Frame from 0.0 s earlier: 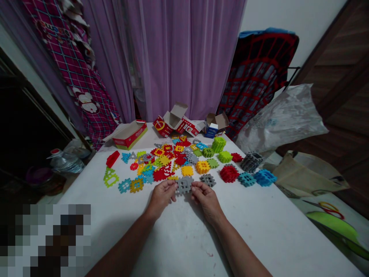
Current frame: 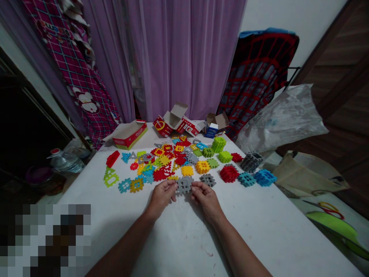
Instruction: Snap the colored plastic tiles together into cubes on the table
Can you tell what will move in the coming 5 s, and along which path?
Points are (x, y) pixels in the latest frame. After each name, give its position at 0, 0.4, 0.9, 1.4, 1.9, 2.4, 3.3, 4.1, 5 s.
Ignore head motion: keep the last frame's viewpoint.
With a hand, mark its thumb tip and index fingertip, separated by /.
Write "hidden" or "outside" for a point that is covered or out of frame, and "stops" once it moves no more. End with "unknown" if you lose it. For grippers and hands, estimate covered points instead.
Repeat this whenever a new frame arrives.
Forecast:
gray square plastic tile: (184, 185) (184, 186) (186, 185) (189, 185) (260, 154) (257, 155) stops
gray open-frame plastic tile: (142, 159) (142, 159) (142, 159) (142, 159) (142, 159) (142, 159) (142, 159) (138, 161) (181, 175)
left hand: (179, 184)/(178, 186) (180, 185)/(178, 185) (180, 185)/(178, 188) (182, 185)/(181, 190) (172, 183)/(173, 185) (172, 183)/(173, 186) (170, 180)/(172, 185) (141, 164)/(142, 162) (179, 176)/(176, 181)
right hand: (191, 187)/(191, 185) (192, 186)/(193, 186) (188, 194)/(192, 188) (192, 194)/(195, 187) (262, 156)/(266, 160) (258, 158)/(262, 159) (247, 164)/(245, 165) (200, 177)/(199, 176) (191, 181)/(188, 178)

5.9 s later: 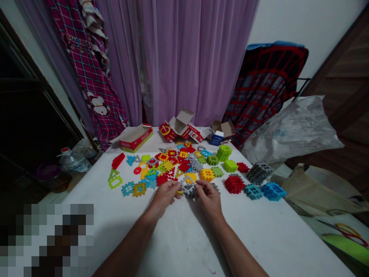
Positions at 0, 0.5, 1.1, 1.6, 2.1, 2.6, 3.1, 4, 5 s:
gray open-frame plastic tile: (188, 185) (184, 184) (181, 190) (179, 191) (192, 181) (268, 165) (266, 166) (263, 166) (263, 166)
left hand: (182, 184)/(181, 187) (180, 181)/(179, 185) (178, 182)/(178, 184) (178, 183)/(179, 185) (177, 179)/(178, 179) (165, 173)/(163, 173) (164, 174)/(162, 173) (161, 174)/(161, 174) (149, 167)/(152, 165)
right hand: (196, 184)/(195, 183) (188, 192)/(192, 186) (194, 190)/(193, 183) (187, 199)/(186, 188) (199, 190)/(201, 183) (269, 165)/(275, 169) (266, 166)/(272, 169) (232, 164)/(230, 164) (221, 158)/(222, 159)

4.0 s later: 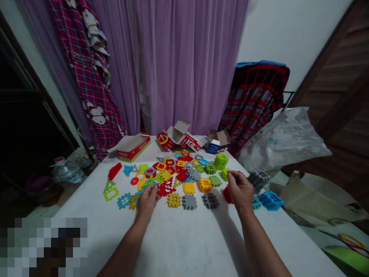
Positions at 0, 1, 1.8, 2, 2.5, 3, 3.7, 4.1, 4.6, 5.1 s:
gray open-frame plastic tile: (150, 172) (149, 174) (176, 187) (180, 179) (173, 185) (177, 189) (206, 188) (260, 171) (262, 173) (261, 174)
left hand: (159, 184)/(159, 184) (146, 177)/(150, 175) (173, 191)/(174, 184) (169, 182)/(171, 183) (170, 180)/(170, 183) (175, 185)/(175, 187) (164, 178)/(166, 180) (152, 181)/(152, 176) stops
right hand: (228, 173)/(227, 173) (218, 167)/(219, 168) (183, 184)/(182, 183) (185, 180)/(184, 180) (179, 193)/(174, 190) (184, 198)/(184, 189) (209, 194)/(212, 189) (263, 175)/(268, 176) stops

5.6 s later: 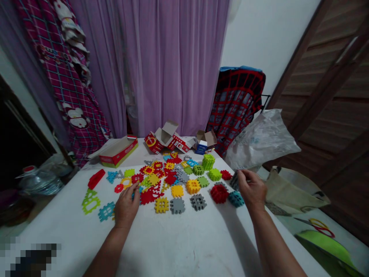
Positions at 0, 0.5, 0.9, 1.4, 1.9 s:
mustard yellow plastic tile: hidden hidden hidden (119, 214) (108, 207)
left hand: (137, 190)/(138, 184) (128, 189)/(130, 186) (122, 190)/(125, 185) (127, 213)/(124, 202) (110, 210)/(110, 205)
right hand: (239, 171)/(237, 172) (196, 173)/(195, 174) (168, 189)/(165, 192) (139, 232)/(136, 238) (140, 228)/(139, 237)

